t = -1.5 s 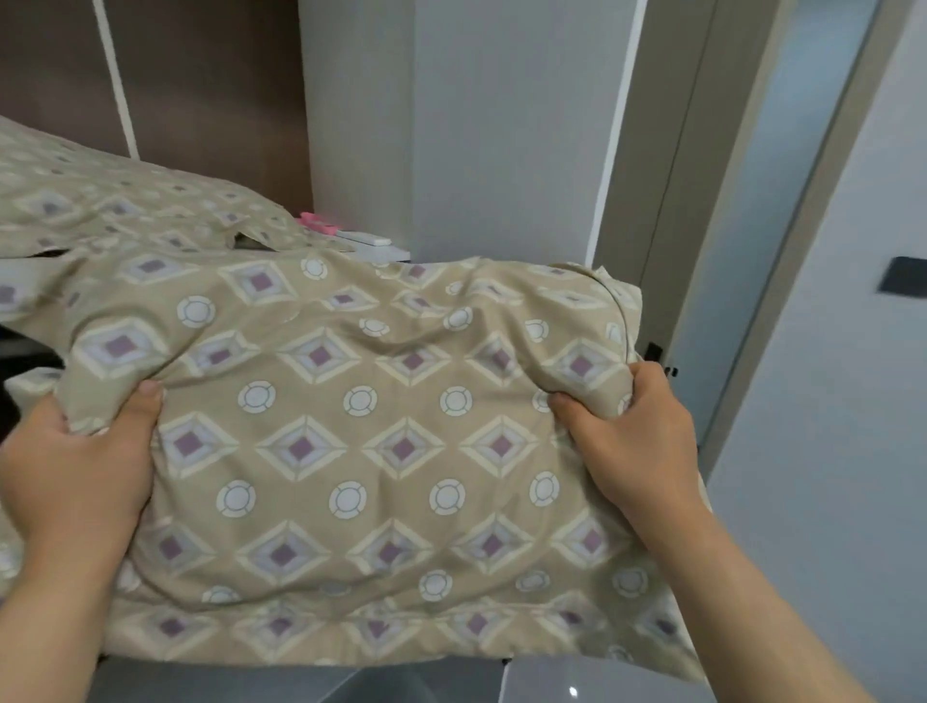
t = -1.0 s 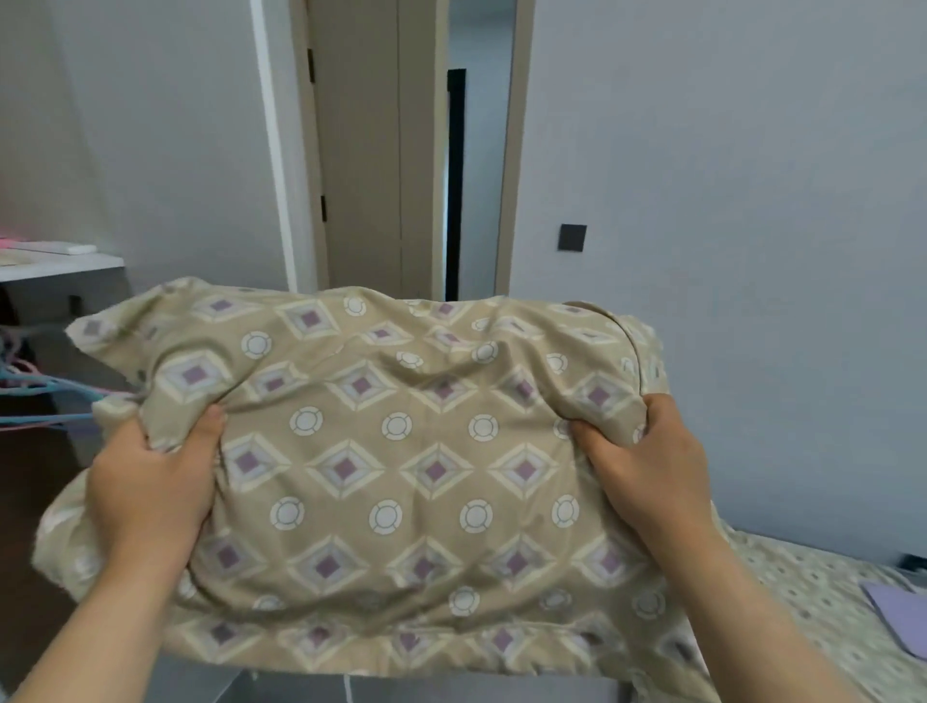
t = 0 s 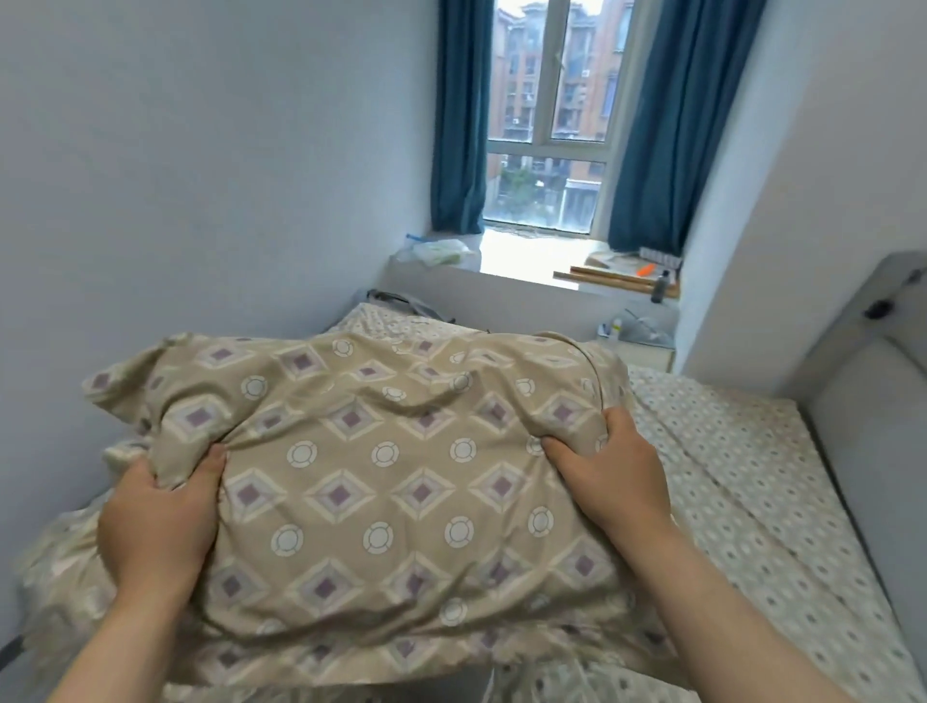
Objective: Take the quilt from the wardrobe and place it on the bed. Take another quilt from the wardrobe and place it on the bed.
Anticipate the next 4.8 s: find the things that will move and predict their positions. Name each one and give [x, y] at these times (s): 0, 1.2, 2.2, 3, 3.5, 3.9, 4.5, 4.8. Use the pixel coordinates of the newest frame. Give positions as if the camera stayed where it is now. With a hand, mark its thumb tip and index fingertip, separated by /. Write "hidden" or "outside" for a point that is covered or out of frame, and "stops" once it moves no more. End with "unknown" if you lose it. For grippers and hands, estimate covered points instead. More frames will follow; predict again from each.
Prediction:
beige diamond-patterned pillow: [384, 504] [779, 686] outside [883, 669] hidden hidden hidden hidden
left hand: [212, 443]/[194, 467] [666, 592]/[646, 594] [647, 594]/[608, 566] [688, 381]/[670, 367] [482, 516]/[416, 452] unknown
right hand: [543, 432]/[587, 424] outside [793, 662]/[829, 651] outside [719, 416]/[700, 365] unknown

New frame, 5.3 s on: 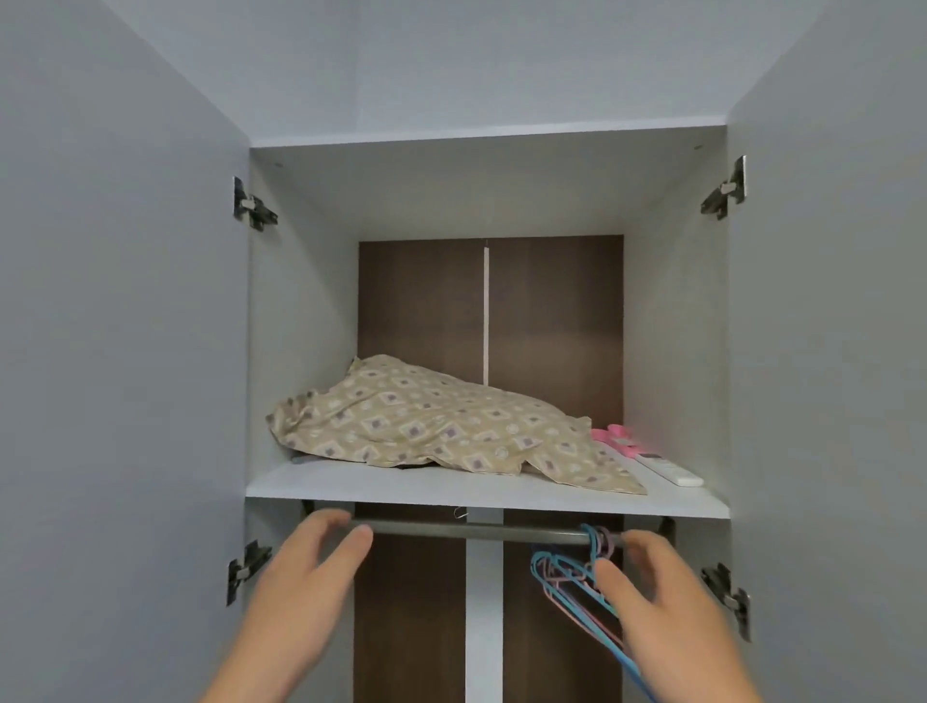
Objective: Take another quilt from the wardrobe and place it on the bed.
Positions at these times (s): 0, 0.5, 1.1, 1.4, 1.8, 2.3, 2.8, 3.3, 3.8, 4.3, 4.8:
beige diamond-patterned pillow: [442, 425] [442, 425] [446, 431] [452, 431] [449, 432] [447, 393] [444, 451] outside outside hidden hidden
left hand: [365, 526]/[359, 515] [398, 388]/[377, 378] [407, 376]/[365, 389] [410, 385]/[367, 396] [397, 393]/[369, 395] [377, 357]/[360, 371] [331, 395]/[309, 403] [233, 635]/[198, 648] outside unknown
right hand: [590, 559]/[608, 528] [510, 409]/[537, 400] [519, 407]/[549, 428] [515, 413]/[547, 428] [524, 416]/[544, 430] [535, 371]/[555, 381] [580, 427]/[611, 434] outside outside unknown

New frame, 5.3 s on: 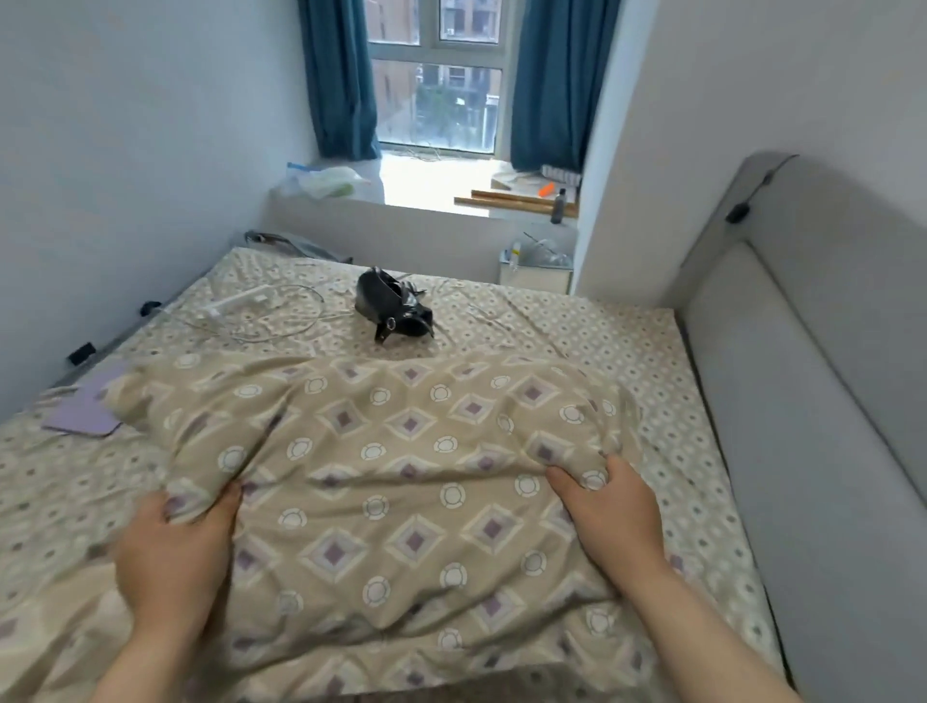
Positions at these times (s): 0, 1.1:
beige diamond-patterned pillow: [391, 522] [533, 574]
left hand: [232, 484]/[205, 513] [455, 516]/[425, 522]
right hand: [551, 464]/[573, 471] [629, 584]/[673, 604]

